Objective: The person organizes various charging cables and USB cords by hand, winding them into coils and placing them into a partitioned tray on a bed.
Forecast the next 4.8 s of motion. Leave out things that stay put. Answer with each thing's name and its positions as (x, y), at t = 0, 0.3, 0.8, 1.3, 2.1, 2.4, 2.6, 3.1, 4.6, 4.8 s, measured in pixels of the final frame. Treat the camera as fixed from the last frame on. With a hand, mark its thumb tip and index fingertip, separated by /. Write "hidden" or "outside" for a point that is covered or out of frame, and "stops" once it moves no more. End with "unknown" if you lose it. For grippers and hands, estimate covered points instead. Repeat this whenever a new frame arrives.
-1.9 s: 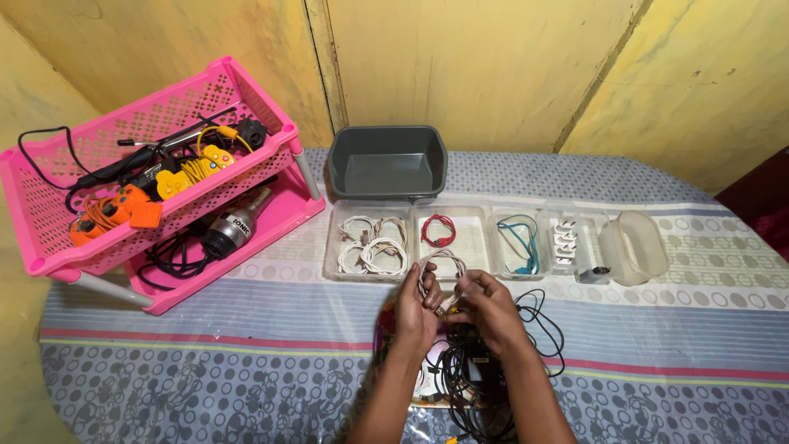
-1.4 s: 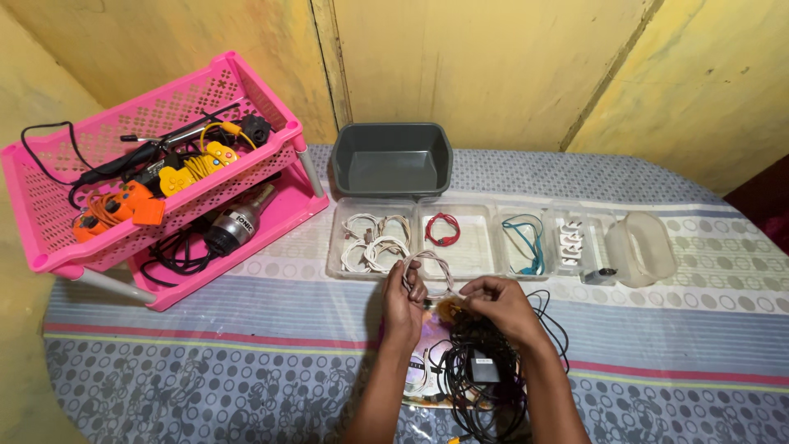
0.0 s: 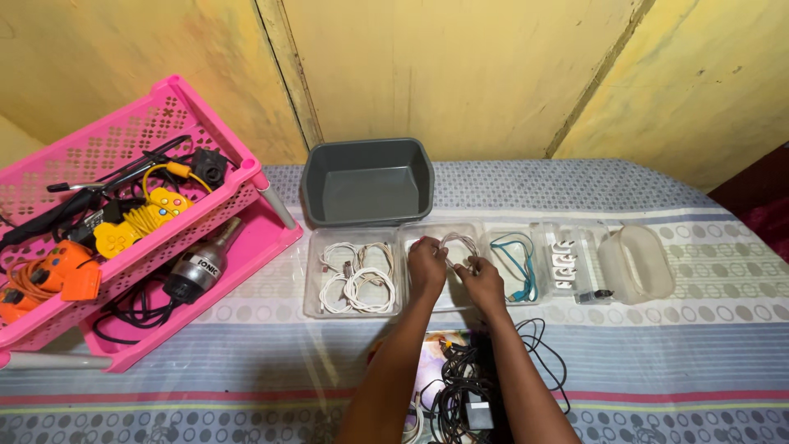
coiled white USB cable: (414, 423) (414, 423) (413, 416) (412, 408) (438, 372) (453, 345) (454, 338) (443, 346) (416, 242) (377, 244)
short white USB cable: hidden hidden hidden hidden (437, 392) (452, 369) (453, 361) (449, 373) (477, 335) (456, 342)
tangled bunch of black cables: (477, 392) (477, 392) (477, 382) (494, 400) (486, 396) stops
left hand: (445, 248)/(437, 244) (443, 250)/(441, 236) (439, 344)/(438, 333) (415, 432)/(408, 394) (429, 359)/(422, 339) (422, 349)/(416, 329) (416, 344)/(420, 326) (431, 348)/(429, 320) (403, 231)/(402, 228) (357, 237)/(357, 236)
right hand: (456, 265)/(470, 260) (478, 265)/(482, 259) (465, 345)/(466, 330) (436, 409)/(434, 396) (451, 357)/(452, 341) (475, 343)/(476, 329) (478, 335)/(479, 324) (462, 337)/(461, 324) (490, 310)/(486, 298) (469, 313)/(464, 302)

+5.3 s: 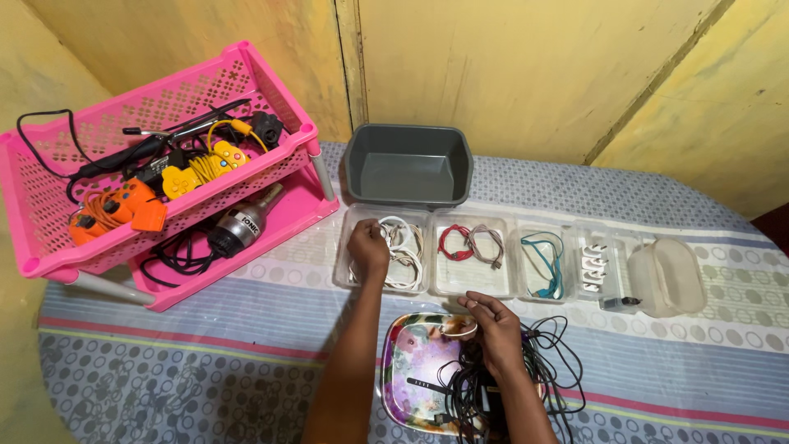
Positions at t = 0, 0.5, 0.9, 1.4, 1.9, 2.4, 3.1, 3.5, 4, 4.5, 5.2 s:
coiled white USB cable: (392, 233) (405, 237) stops
short white USB cable: (460, 331) (458, 333) (467, 314) (452, 323) (387, 263) (375, 255) (375, 259) (386, 245) (394, 265) stops
tangled bunch of black cables: (496, 387) (496, 387) (496, 387) (496, 387) (496, 387) (496, 387) (496, 387) (496, 387) (505, 395) (498, 398) (461, 387)
left hand: (376, 224)/(375, 222) (395, 224)/(397, 220) (427, 256)/(428, 258) (442, 318)/(438, 300) (370, 254)/(362, 243) (351, 254)/(350, 243) (352, 256)/(353, 246) (362, 249)/(362, 240) (471, 414)/(465, 381) (459, 392)/(460, 380) (408, 361)/(403, 353)
right hand: (472, 304)/(468, 294) (470, 306)/(465, 296) (490, 289)/(486, 275) (468, 309)/(458, 295) (404, 266)/(404, 253) (381, 239)/(380, 231) (374, 235)/(371, 229) (397, 231)/(395, 227) (480, 384)/(484, 360) (492, 398)/(501, 377) (455, 416)/(450, 356)

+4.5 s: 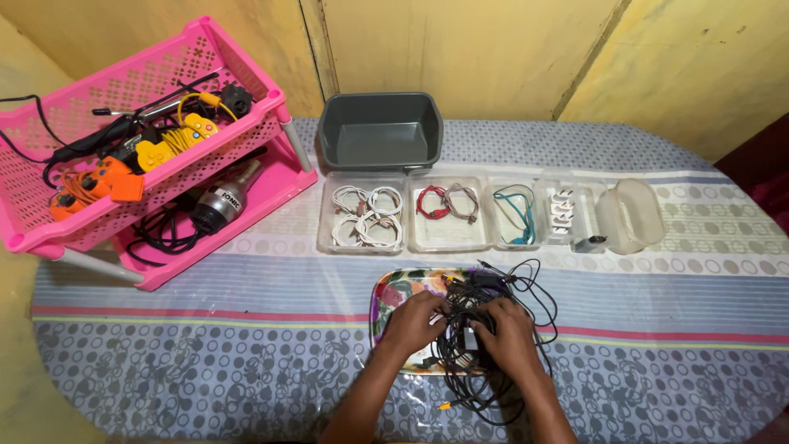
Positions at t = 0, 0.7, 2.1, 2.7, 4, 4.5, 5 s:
black USB cable: hidden hidden (536, 290) (577, 267) (610, 212) (550, 236) (494, 226)
tangled bunch of black cables: (481, 333) (444, 326) (482, 335) (479, 329) (495, 336) stops
left hand: (441, 324)/(442, 313) (392, 299)/(388, 293) (453, 331)/(443, 315) (459, 352)/(447, 328) (551, 222)/(558, 214) (476, 257)/(492, 250) (427, 303)/(429, 293)
right hand: (472, 328)/(481, 309) (439, 346)/(431, 293) (532, 304)/(542, 290) (613, 265)/(604, 256) (539, 279)/(531, 276) (578, 304)/(581, 278) (519, 231)/(532, 219)

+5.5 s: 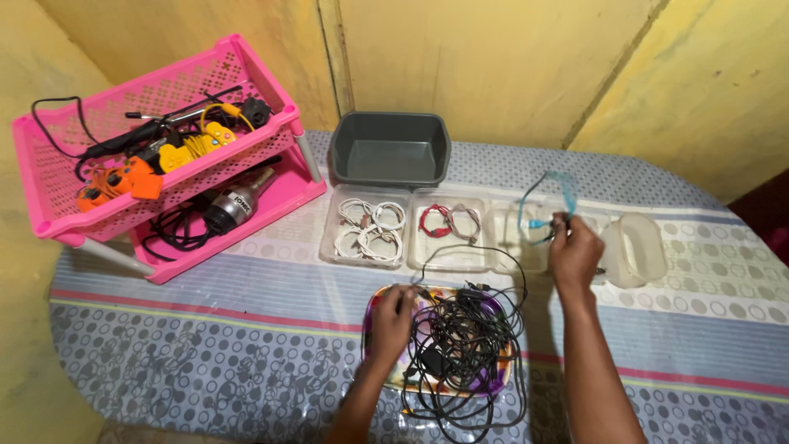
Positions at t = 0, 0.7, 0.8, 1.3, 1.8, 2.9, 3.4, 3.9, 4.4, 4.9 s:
black USB cable: (481, 248) (525, 247) (526, 249) (516, 289) (523, 278) (502, 273) (504, 296) (499, 284) (478, 264) (476, 264)
teal cable: (546, 203) (518, 364) stops
left hand: (410, 295)/(417, 292) (451, 254)/(466, 252) (472, 270)/(484, 269) (477, 288)/(489, 280) (499, 298)/(517, 306) (475, 298)/(498, 312) (478, 287)/(521, 278) (474, 276)/(489, 257) (461, 254)/(466, 247) (458, 260)/(460, 256)
right hand: (559, 224)/(556, 219) (511, 333)/(526, 305) (510, 297)/(524, 266) (530, 278)/(525, 270) (536, 259)/(527, 241) (528, 263)/(524, 249) (523, 278)/(509, 258) (515, 266)/(514, 252) (495, 288)/(486, 276) (483, 284)/(501, 255)

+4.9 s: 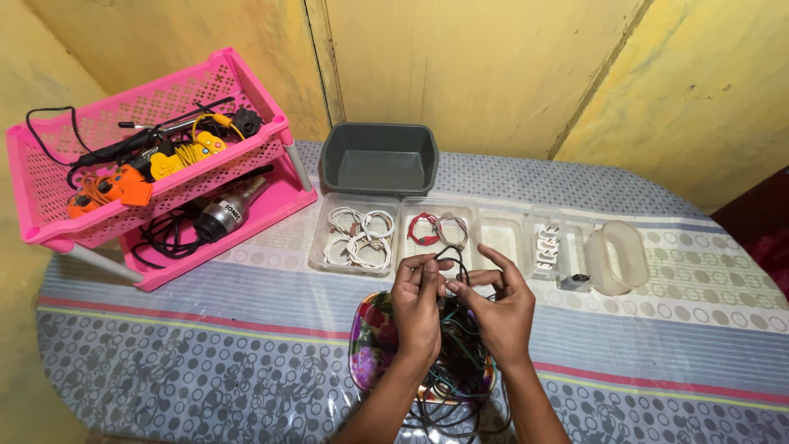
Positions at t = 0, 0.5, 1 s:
black USB cable: (450, 266) (450, 268) (471, 265)
left hand: (432, 263)/(435, 259) (433, 259)/(433, 258) (454, 250)/(458, 245)
right hand: (456, 286)/(474, 258) (469, 274)/(473, 264) (513, 282)/(524, 285)

